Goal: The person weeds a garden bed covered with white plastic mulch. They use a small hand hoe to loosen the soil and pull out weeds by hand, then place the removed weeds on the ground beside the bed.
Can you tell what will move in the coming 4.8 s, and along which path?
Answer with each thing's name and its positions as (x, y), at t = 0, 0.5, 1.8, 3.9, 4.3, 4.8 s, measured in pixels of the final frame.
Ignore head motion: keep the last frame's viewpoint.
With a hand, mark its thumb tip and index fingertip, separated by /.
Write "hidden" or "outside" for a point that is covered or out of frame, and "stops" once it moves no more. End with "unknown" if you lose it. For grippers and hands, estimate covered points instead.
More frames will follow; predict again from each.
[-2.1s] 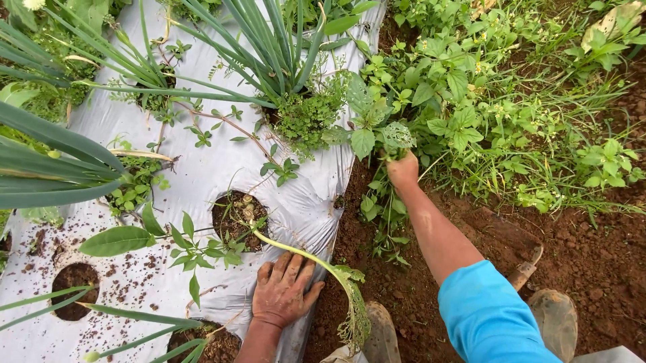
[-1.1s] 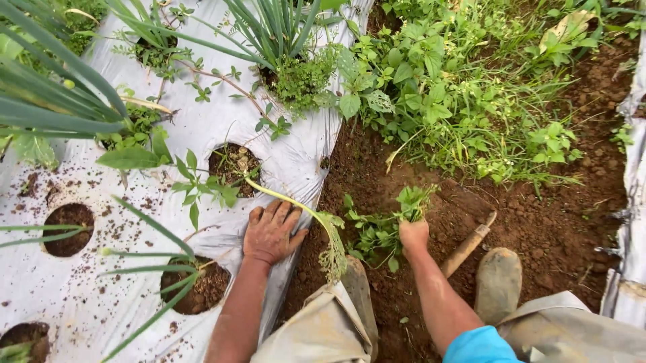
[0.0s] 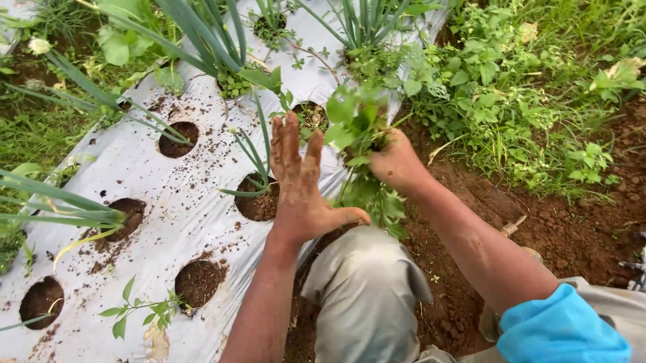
bunch of leafy green weeds: (365, 151) (297, 179) (203, 327) hidden hidden hidden
left hand: (376, 223)/(315, 128) (328, 212)/(260, 156) (224, 315)/(204, 323) unknown
right hand: (379, 166)/(392, 146) (312, 200)/(316, 185) (252, 282)/(239, 279) outside outside (309, 223)/(294, 210)

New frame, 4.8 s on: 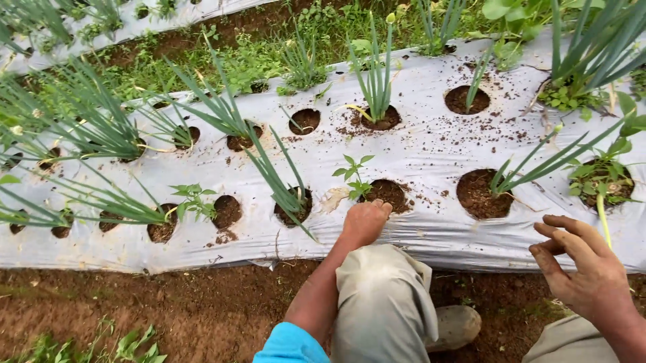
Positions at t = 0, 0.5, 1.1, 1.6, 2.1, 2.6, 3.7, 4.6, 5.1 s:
long pale-stemmed weed with a tattered leaf: (604, 220) (604, 220) (604, 220) outside outside outside outside outside outside
left hand: (379, 216)/(384, 216) (413, 188)/(409, 178) (448, 192)/(450, 175) (461, 185)/(460, 169) (458, 187)/(459, 169) (458, 188)/(462, 169) (457, 188)/(463, 167) stops
right hand: (536, 251)/(538, 229) outside (612, 206)/(629, 197) (599, 214)/(607, 209) (606, 205)/(607, 207) (634, 215)/(625, 213) (608, 180)/(596, 183) (601, 184)/(581, 173) (588, 185)/(578, 170)

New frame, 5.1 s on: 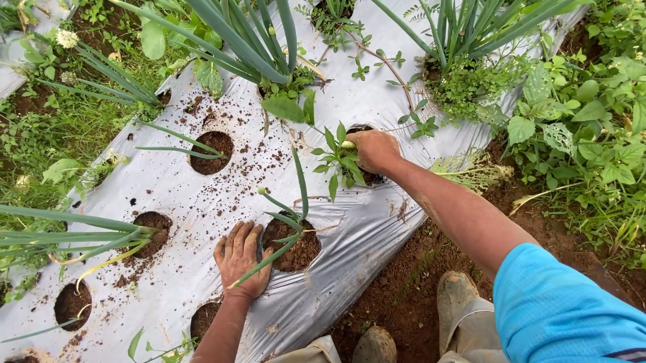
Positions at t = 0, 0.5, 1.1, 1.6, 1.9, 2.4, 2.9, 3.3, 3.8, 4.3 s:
long pale-stemmed weed with a tattered leaf: (434, 168) (401, 181) (415, 222) (417, 209) (415, 202) (387, 183) (437, 156) (451, 141) (449, 138) (452, 151)
right hand: (360, 154)/(345, 147) (368, 123)/(360, 115) (348, 184)/(363, 171) (355, 178)/(365, 178) (363, 177)/(358, 169) (368, 178)/(354, 173) (398, 132)/(391, 128) (385, 142)/(383, 145) (371, 148)/(384, 148) (379, 149)/(384, 152)

